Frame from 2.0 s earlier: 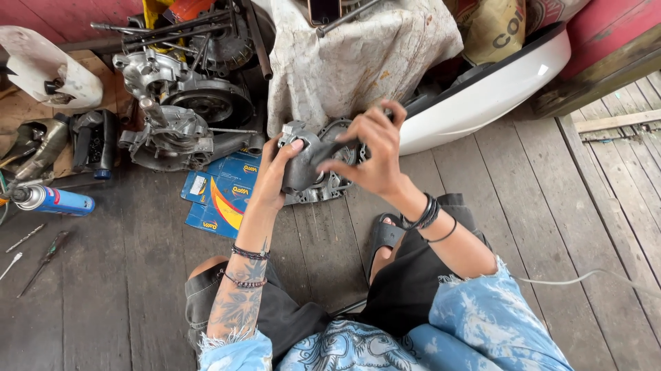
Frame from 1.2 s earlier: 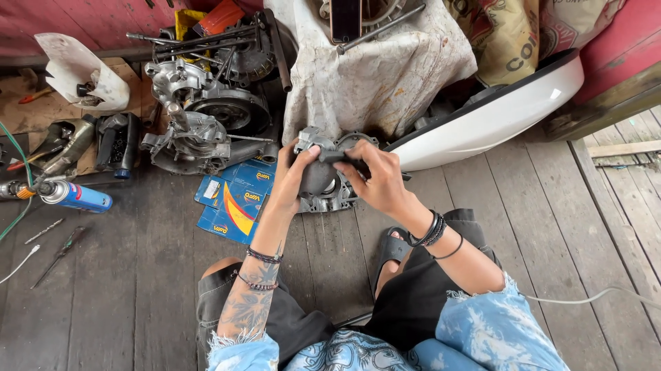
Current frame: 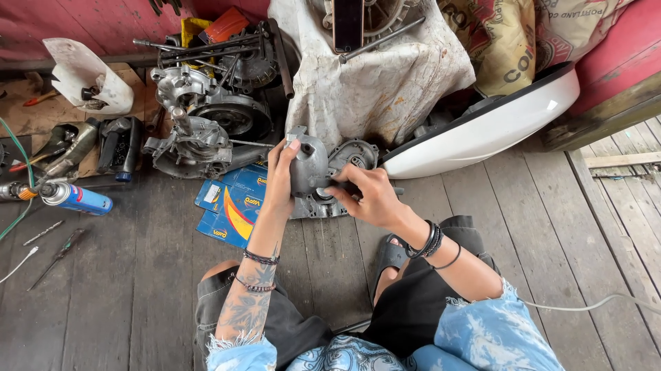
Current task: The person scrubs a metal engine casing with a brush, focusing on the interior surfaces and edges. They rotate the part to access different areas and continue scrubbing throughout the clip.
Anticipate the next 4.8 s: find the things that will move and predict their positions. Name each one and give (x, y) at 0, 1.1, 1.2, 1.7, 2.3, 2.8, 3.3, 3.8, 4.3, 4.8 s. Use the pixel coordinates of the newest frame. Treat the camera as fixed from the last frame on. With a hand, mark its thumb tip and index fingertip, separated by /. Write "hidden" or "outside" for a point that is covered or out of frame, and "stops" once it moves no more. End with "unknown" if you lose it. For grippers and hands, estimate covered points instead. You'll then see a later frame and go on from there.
domed gray metal engine casing: (308, 163) (303, 159) (306, 160) (309, 152) (310, 145) (307, 147) (312, 157) (310, 161) stops
gray-handled scrubbing brush: (358, 188) (352, 187) (355, 176) (355, 176) (357, 174) (358, 177) (366, 166) (357, 182) (360, 168) (356, 183)
left hand: (298, 139)/(291, 139) (294, 138)/(288, 137) (294, 140)/(288, 139) (290, 140)/(282, 137) (276, 129)/(300, 124) (296, 149)/(281, 131) (315, 159)/(305, 137) (298, 136)/(294, 127) (281, 135)/(307, 134) (283, 132)/(312, 131)
right hand: (328, 185)/(339, 183) (330, 184)/(339, 184) (335, 176)/(344, 177) (334, 175)/(344, 175) (337, 172)/(346, 169) (339, 179)/(351, 177) (347, 161)/(357, 163) (335, 180)/(347, 180) (340, 167)/(353, 167) (332, 183)/(343, 181)

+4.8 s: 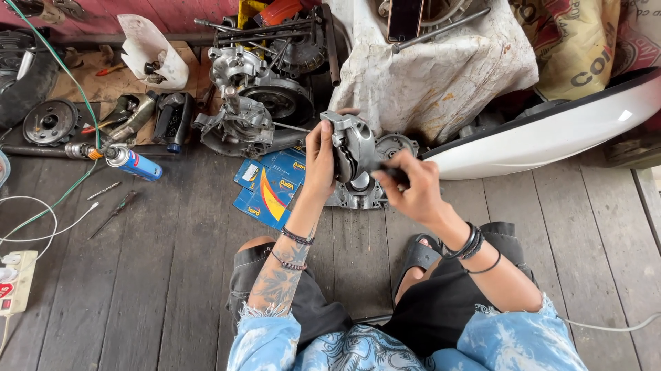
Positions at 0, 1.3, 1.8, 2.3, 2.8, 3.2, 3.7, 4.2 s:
gray-handled scrubbing brush: (398, 175) (405, 165) (396, 181) (409, 162) (396, 182) (396, 184) (405, 162) (398, 180)
left hand: (332, 117)/(360, 118) (341, 128)/(355, 125) (342, 128)/(354, 125) (343, 130)/(359, 126) (342, 129)/(356, 130) stops
right hand: (373, 173)/(384, 173) (384, 160)/(395, 161) (374, 175)/(386, 178) (388, 157)/(401, 160) (373, 179)/(384, 181) (372, 178)/(382, 180) (389, 156)/(398, 160) (376, 175)/(384, 179)

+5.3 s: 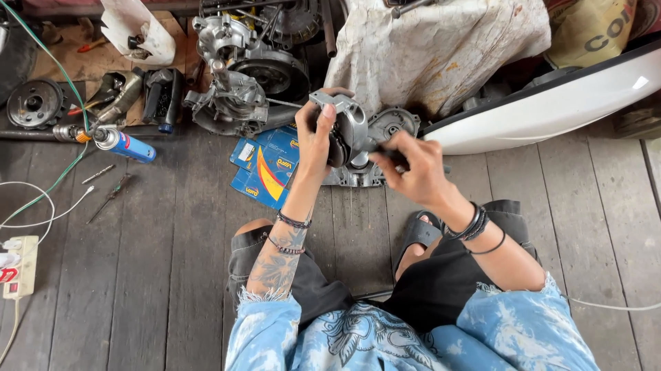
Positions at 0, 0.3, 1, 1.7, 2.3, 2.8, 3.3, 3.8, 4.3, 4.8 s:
gray-handled scrubbing brush: (399, 157) (397, 156) (382, 144) (386, 166) (383, 159) (398, 148) (409, 118) (428, 110) (402, 131) (420, 111)
left hand: (333, 101)/(354, 105) (333, 103)/(354, 110) (345, 99)/(339, 84) (354, 107)/(344, 98) (354, 106)/(339, 97) (323, 99)/(330, 91) (307, 92)/(327, 91) (349, 106)/(356, 100) (342, 100)/(348, 110) (345, 98)/(350, 111)
right hand: (373, 153)/(384, 154) (374, 151)/(386, 153) (369, 139)/(380, 143) (369, 131)/(379, 141) (367, 130)/(379, 140) (378, 120)/(389, 126) (362, 135)/(374, 127) (376, 128)/(391, 116) (352, 160)/(365, 147) (370, 136)/(387, 123)

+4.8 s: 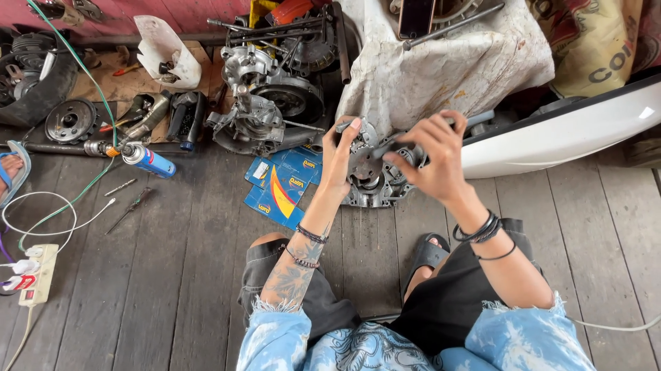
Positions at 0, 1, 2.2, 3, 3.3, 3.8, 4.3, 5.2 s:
gray-handled scrubbing brush: (430, 133) (417, 145) (414, 154) (416, 140) (407, 150) (413, 150) (419, 142) (421, 145)
left hand: (360, 120)/(364, 132) (359, 120)/(363, 131) (381, 137)/(377, 130) (333, 117)/(363, 119) (334, 125)/(366, 129) (333, 123)/(365, 132) (331, 120)/(362, 131) (331, 113)/(363, 123)
right hand: (382, 155)/(398, 144) (371, 172)/(386, 158) (399, 136)/(410, 153) (391, 142)/(393, 137) (371, 167)/(378, 157) (371, 175)/(380, 161) (377, 161)/(387, 150) (375, 164)/(384, 152)

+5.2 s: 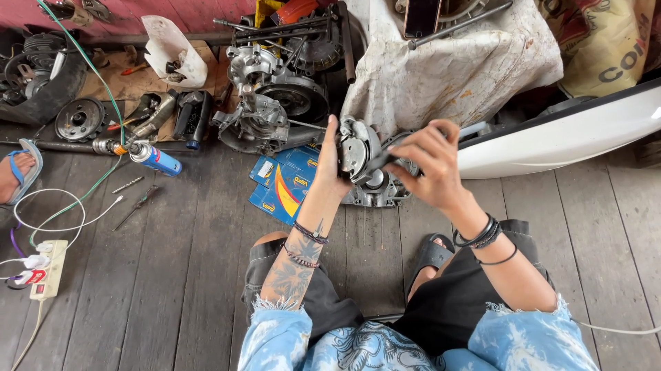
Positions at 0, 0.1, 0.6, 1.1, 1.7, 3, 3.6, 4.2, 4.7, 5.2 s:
domed gray metal engine casing: (357, 149) (363, 152) (362, 150) (361, 152) (356, 151) (365, 160) (360, 152) (367, 158) stops
gray-handled scrubbing brush: (426, 145) (430, 142) (428, 148) (433, 140) (423, 149) (437, 137) (420, 158) (439, 137) stops
left hand: (336, 112)/(368, 122) (342, 112)/(374, 122) (336, 116)/(370, 119) (341, 118)/(375, 117) (341, 119)/(372, 128) (361, 122)/(387, 111) (350, 117)/(377, 106) (355, 117)/(383, 105) stops
right hand: (379, 164)/(389, 152) (385, 163)/(394, 148) (380, 171)/(389, 158) (389, 156)/(398, 144) (375, 170)/(382, 159) (401, 148)/(408, 135) (380, 180)/(387, 164) (399, 150)/(408, 136) stops

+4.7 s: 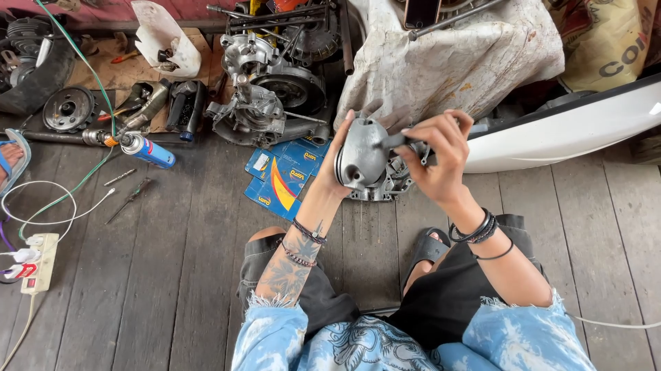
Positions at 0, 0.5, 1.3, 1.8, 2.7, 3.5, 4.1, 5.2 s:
gray-handled scrubbing brush: (434, 135) (438, 133) (438, 140) (451, 128) (445, 131) (444, 134) (426, 151) (439, 136)
left hand: (352, 110)/(379, 100) (354, 111)/(379, 96) (358, 113)/(356, 87) (364, 119)/(364, 89) (372, 132)/(364, 101) (348, 114)/(355, 114) (336, 111)/(350, 112) (353, 113)/(357, 119)
right hand: (394, 150)/(403, 134) (397, 149)/(406, 131) (388, 161)/(396, 144) (405, 139)/(415, 124) (402, 142)/(411, 127) (396, 150)/(405, 135) (386, 172)/(392, 153) (393, 150)/(400, 136)

